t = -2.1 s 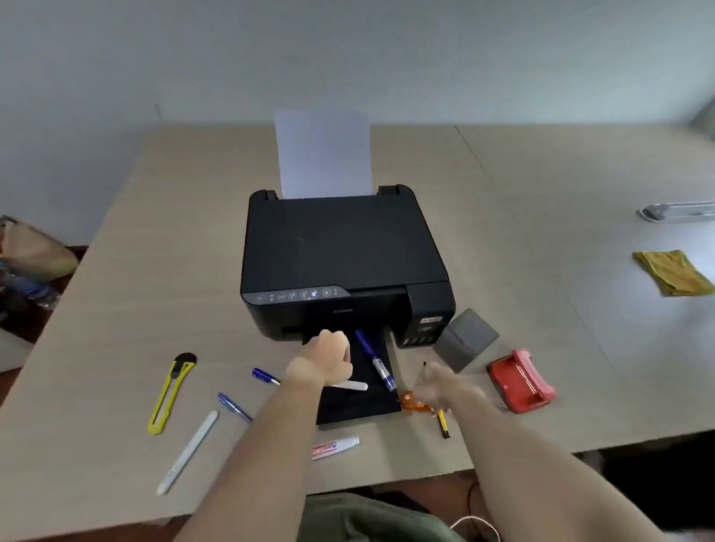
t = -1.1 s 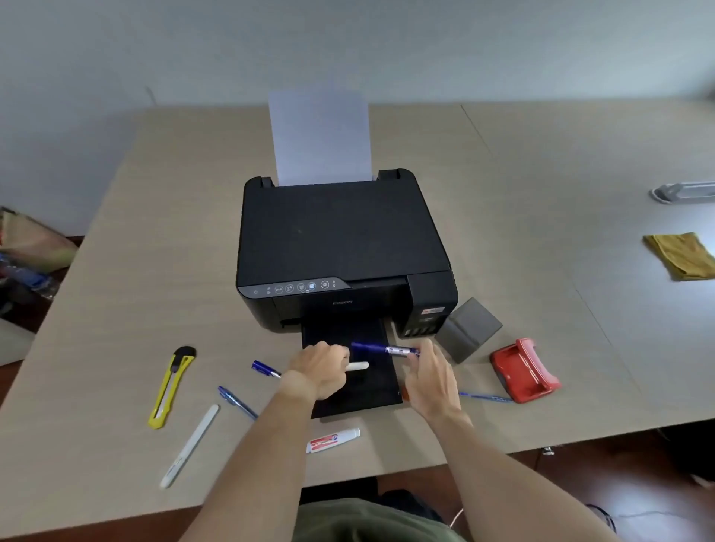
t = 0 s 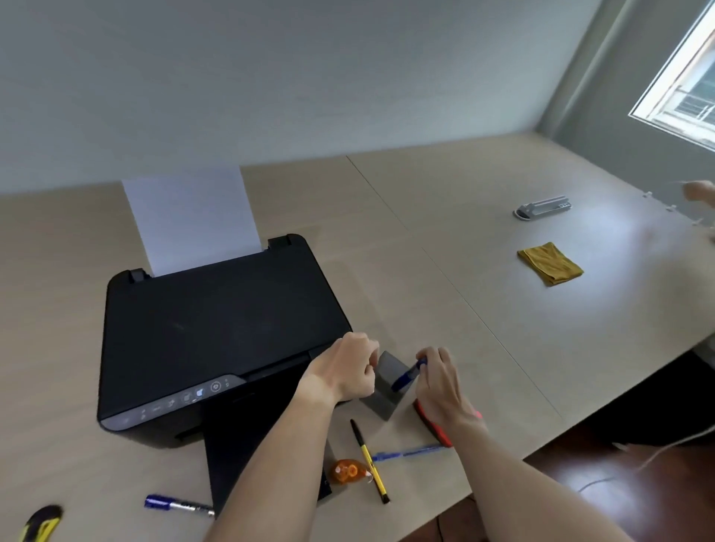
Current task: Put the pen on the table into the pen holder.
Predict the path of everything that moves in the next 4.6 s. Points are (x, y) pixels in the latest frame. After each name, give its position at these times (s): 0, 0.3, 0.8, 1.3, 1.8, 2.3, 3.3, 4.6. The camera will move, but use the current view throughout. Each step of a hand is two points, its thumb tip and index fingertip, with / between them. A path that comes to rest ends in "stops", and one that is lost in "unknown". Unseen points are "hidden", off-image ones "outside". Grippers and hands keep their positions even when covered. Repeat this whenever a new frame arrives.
thin blue ballpoint pen: (408, 453) (408, 453) (408, 453) (404, 459) (416, 458) (439, 380) hidden hidden
yellow and black pen: (370, 460) (370, 460) (370, 460) (370, 460) (366, 462) (400, 412) (386, 358) (370, 378)
white marker with blue cap: (180, 505) (180, 505) (180, 505) (180, 505) (180, 505) (180, 505) (180, 505) (162, 500)
left hand: (362, 364)/(372, 370) (376, 358)/(383, 360) (379, 387)/(384, 388) (373, 461)/(382, 460) (363, 485)/(382, 482) (389, 429)/(408, 402) (390, 358)/(392, 339) (192, 526)/(207, 491)
right hand: (426, 368)/(415, 363) (451, 398)/(440, 371) (444, 440)/(439, 429) (418, 469)/(406, 456) (431, 475)/(426, 472) (430, 389)/(435, 392) (434, 412)/(426, 416) (334, 485)/(337, 466)

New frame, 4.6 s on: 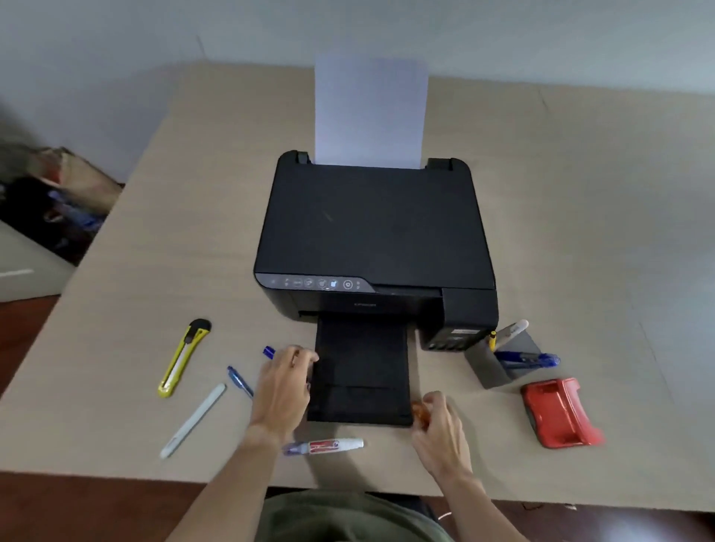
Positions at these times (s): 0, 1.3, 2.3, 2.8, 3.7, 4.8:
orange correction tape: (420, 413) (539, 352) (519, 369) hidden hidden hidden
white marker with blue cap: (275, 355) (441, 355) (519, 350) stops
translucent blue gel pen: (242, 384) (242, 384) (242, 384) (242, 384) (237, 359) (494, 323)
white correction pen with red label: (324, 446) (324, 446) (324, 446) (324, 446) (304, 446) (562, 356)
left hand: (294, 387)/(312, 367) (418, 362)/(436, 355) (485, 335)/(490, 342) (291, 353)/(290, 357) (238, 378)/(235, 385) (482, 326)/(490, 327)
right hand: (415, 418)/(422, 403) (517, 355)/(528, 345) (524, 410)/(517, 418) (372, 360)/(371, 367) (300, 442)/(312, 440) (571, 353)/(570, 364)

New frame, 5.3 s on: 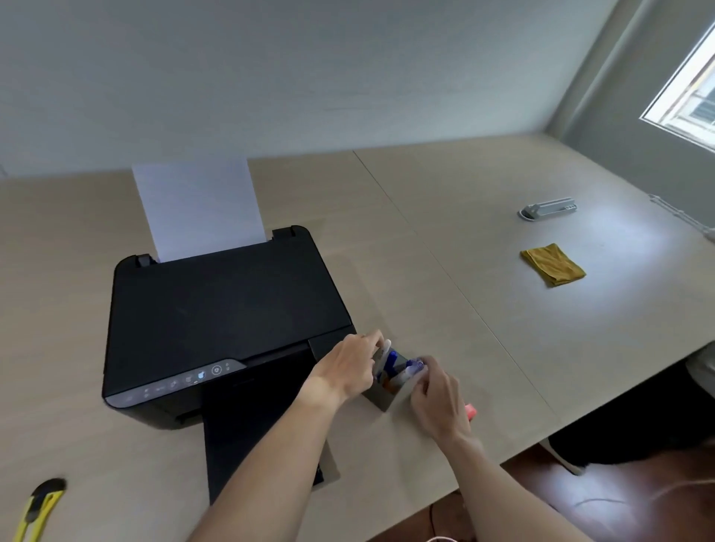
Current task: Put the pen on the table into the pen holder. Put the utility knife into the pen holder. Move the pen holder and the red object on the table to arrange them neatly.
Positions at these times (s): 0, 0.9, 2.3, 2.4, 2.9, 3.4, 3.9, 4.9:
white pen with yellow clip: outside outside (110, 465) (153, 428) (324, 388) (376, 358) hidden hidden
yellow utility knife: (37, 515) (37, 515) (150, 481) (185, 460) (377, 382) (400, 368) (402, 370) (404, 372)
red hole punch: (467, 412) (467, 412) (467, 412) (467, 412) (467, 412) (467, 412) (467, 412) (438, 398)
left hand: (365, 357)/(376, 349) (108, 536)/(118, 540) (71, 446)/(74, 466) (131, 413)/(136, 425) (334, 354)/(330, 362) (383, 339)/(378, 348) (403, 375)/(404, 347) (387, 366)/(396, 344)
right hand: (425, 374)/(412, 369) (224, 443)/(230, 456) (120, 460)/(133, 457) (161, 439)/(173, 441) (373, 354)/(381, 362) (402, 357)/(407, 361) (456, 376)/(451, 365) (448, 405)/(447, 398)

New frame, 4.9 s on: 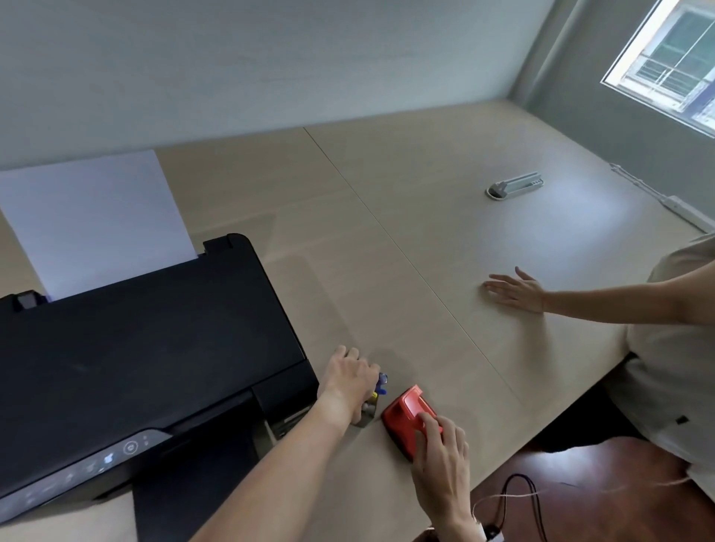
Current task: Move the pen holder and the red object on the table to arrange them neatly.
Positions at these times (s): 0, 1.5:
gray pen holder: (366, 405) (289, 279)
left hand: (351, 396)/(361, 368) (285, 277)/(293, 278)

